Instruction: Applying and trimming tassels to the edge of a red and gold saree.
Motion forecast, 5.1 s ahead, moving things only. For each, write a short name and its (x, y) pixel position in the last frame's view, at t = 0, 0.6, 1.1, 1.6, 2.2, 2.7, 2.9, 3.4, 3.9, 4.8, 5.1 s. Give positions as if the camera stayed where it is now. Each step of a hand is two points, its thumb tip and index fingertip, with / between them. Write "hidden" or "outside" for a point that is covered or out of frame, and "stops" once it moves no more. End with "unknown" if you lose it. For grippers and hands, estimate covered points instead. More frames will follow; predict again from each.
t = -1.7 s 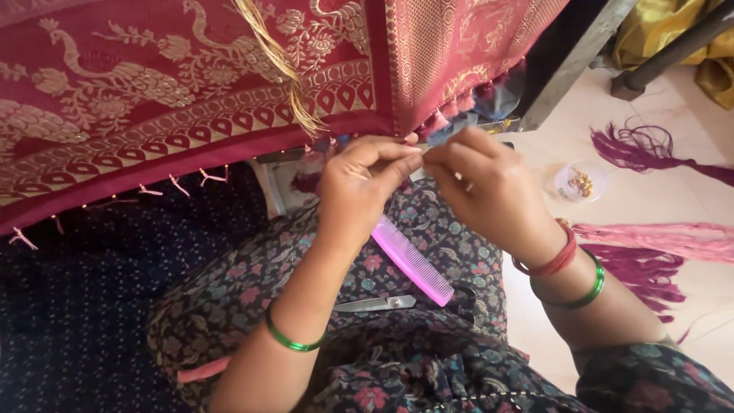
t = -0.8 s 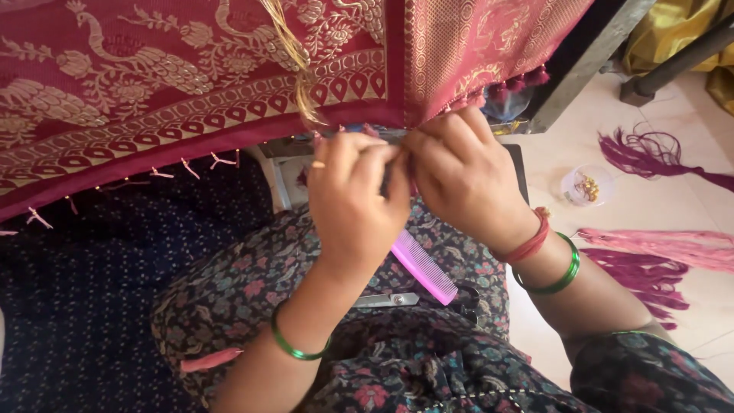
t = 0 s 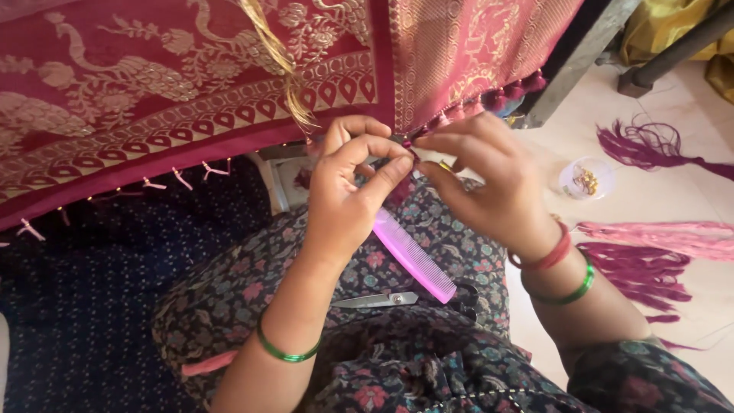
black-handled scissors: (400, 298) (400, 298) (400, 298) (400, 298) (402, 306) (499, 298) (505, 231) (494, 206) (532, 180) (467, 141) (486, 171)
maroon tassel thread bundle: (403, 186) (397, 187) (402, 182) (406, 166) (403, 163) (400, 175) (393, 178) (396, 181) (396, 172) (397, 180) (390, 181)
left hand: (409, 164)/(403, 161) (402, 162)/(397, 159) (380, 149)/(374, 155) (395, 166)/(394, 162) (398, 144)/(393, 142) (392, 138)/(388, 138) (383, 143)/(381, 144) (384, 146)/(383, 146) (410, 117)/(413, 125) (402, 143)/(414, 142) (384, 150)/(395, 148)
right hand: (430, 160)/(430, 141) (432, 157)/(430, 147) (435, 163)/(433, 155) (423, 269)/(420, 255) (473, 324)/(447, 304) (524, 334)/(516, 316) (533, 287)/(541, 275) (524, 266)/(534, 255) (561, 241)/(581, 210) (512, 197)/(526, 140) (532, 220)/(541, 188)

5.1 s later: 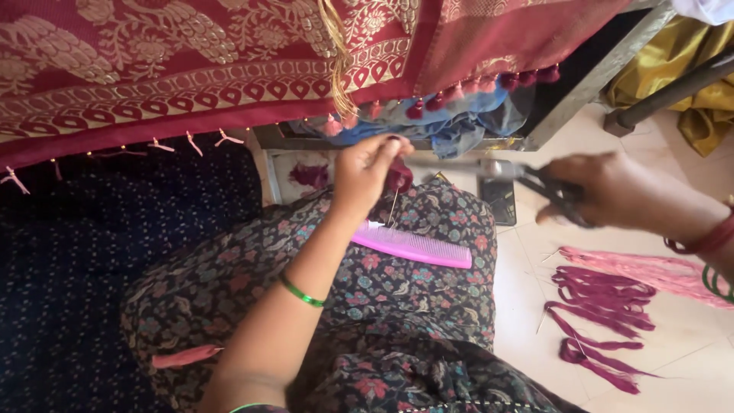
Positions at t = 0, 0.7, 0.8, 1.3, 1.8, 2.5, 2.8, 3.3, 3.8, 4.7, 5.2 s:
black-handled scissors: (500, 171) (433, 302) stops
maroon tassel thread bundle: (398, 176) (387, 170) (372, 172) (334, 183) (381, 174) (519, 208) (535, 214) (508, 200) (437, 173) (435, 160) hidden
left hand: (397, 144)/(406, 143) (372, 141)/(381, 140) (348, 143)/(357, 141) (287, 161)/(278, 156) (381, 197)/(376, 196) (399, 100)/(412, 94) (405, 100)/(420, 109) (400, 123)/(397, 116) (416, 152)/(416, 146) (421, 171)/(419, 163) (423, 176)/(422, 163)
right hand: (535, 224)/(545, 195) (403, 212)/(390, 207) (409, 211)/(397, 209) (368, 169)/(364, 161) (414, 134)/(411, 137) (579, 169)/(573, 172) (559, 176)/(555, 173) (523, 174)/(516, 170) (451, 166)/(444, 146) (461, 154)/(444, 141) (444, 166)/(444, 149)

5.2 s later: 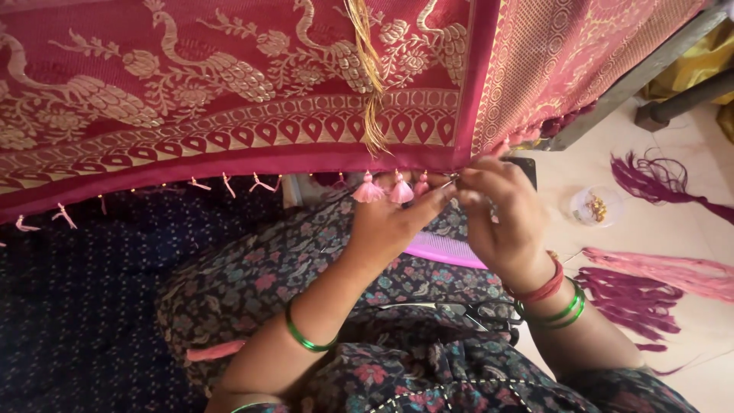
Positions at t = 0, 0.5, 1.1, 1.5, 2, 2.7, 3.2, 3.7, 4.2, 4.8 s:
maroon tassel thread bundle: hidden hidden hidden (444, 227) (464, 197) (536, 130) (575, 119) (525, 204) (435, 179) (440, 196)
left hand: (448, 193)/(447, 179) (449, 195)/(437, 198) (449, 164)/(450, 169) (451, 172)/(478, 177) (461, 169)/(480, 178) (452, 175)/(465, 193) (447, 175)/(462, 190) (441, 189)/(445, 171) (430, 174)/(445, 179) (424, 170)/(422, 161)
right hand: (471, 185)/(473, 169) (496, 164)/(496, 159) (495, 163)/(500, 153) (504, 159)/(516, 148) (489, 156)/(507, 155) (665, 72)/(679, 64) outside/(714, 112) outside/(702, 202) (454, 257)/(431, 240) (447, 175)/(434, 192)

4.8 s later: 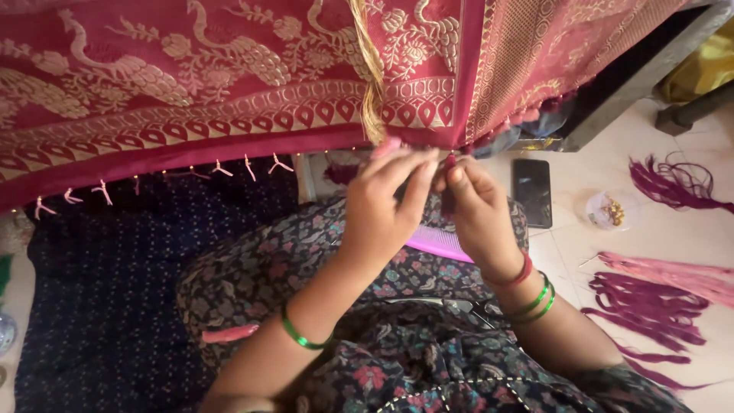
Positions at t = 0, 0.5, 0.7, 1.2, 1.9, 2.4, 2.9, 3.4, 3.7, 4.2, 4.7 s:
pink plastic comb: (435, 242) (435, 242) (414, 254) (477, 189) (488, 193) (503, 207) (425, 232) stops
maroon tassel thread bundle: (448, 193) (425, 196) (431, 180) (423, 177) (429, 180) (430, 185) (441, 167) (455, 173) (444, 199) (450, 170) (459, 192)
left hand: (432, 164)/(430, 155) (447, 159)/(459, 164) (442, 155)/(453, 167) (440, 154)/(451, 164) (441, 158)/(448, 170) (438, 153)/(448, 166) (441, 176)/(439, 174) (447, 163)/(445, 159) (449, 173)/(450, 169) (440, 178)/(428, 171) (455, 160)/(464, 157)
right hand: (455, 172)/(443, 188) (449, 231)/(446, 224) (439, 273)/(434, 246) (525, 181)/(500, 167) (514, 192)/(498, 178) (520, 196)/(503, 194) (468, 177)/(465, 165) (457, 178)/(439, 172) (470, 185)/(474, 167) (462, 168)/(440, 173) (471, 179)/(475, 172)

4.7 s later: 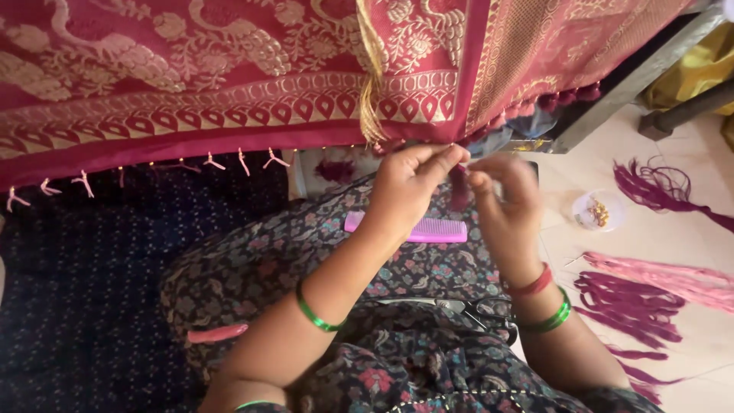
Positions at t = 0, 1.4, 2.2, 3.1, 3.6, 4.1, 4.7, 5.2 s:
maroon tassel thread bundle: (459, 187) (446, 168) (445, 189) (427, 153) (399, 163) (396, 198) (379, 173) (401, 192)
left hand: (455, 154)/(464, 151) (436, 148)/(451, 148) (450, 159)/(460, 164) (421, 159)/(429, 149) (412, 150)/(407, 143) (420, 162)/(422, 158) (413, 159)/(411, 151) (409, 158)/(416, 159)
right hand: (471, 173)/(476, 166) outside (442, 228)/(454, 184) (424, 139)/(405, 134) (417, 127)/(406, 110) (453, 159)/(457, 146) (459, 183)/(443, 178) (457, 245)/(438, 226)

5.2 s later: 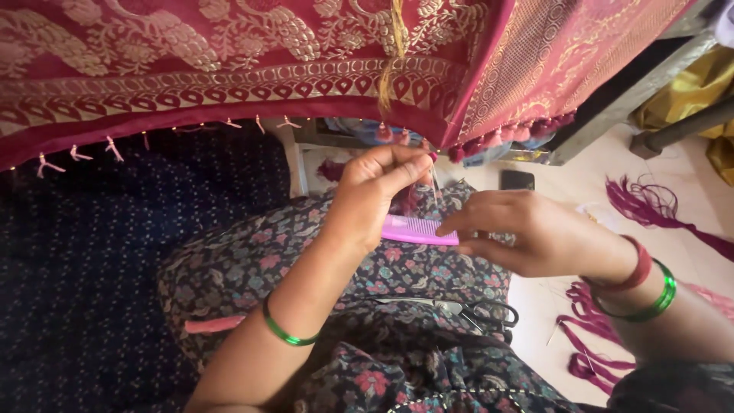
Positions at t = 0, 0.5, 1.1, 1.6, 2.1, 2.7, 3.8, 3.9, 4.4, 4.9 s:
maroon tassel thread bundle: (411, 195) (426, 160) (421, 183) (417, 200) (397, 179) (411, 198) (415, 191) (437, 162) (435, 166) (438, 172)
left hand: (421, 162)/(427, 164) (424, 165)/(425, 157) (421, 162)/(420, 146) (428, 176)/(434, 166) (424, 169)/(420, 159) (428, 172)/(432, 165) (434, 169)/(433, 159) (439, 171)/(440, 159) (443, 167)/(432, 159) (427, 156)/(421, 153)
right hand: (465, 250)/(447, 231) (496, 255)/(464, 223) (408, 135)/(396, 110) (468, 174)/(469, 164) (441, 146)/(418, 137) (447, 170)/(440, 149) (454, 146)/(457, 136) (459, 155)/(461, 148) (457, 158)/(452, 158) (453, 158)/(451, 157)

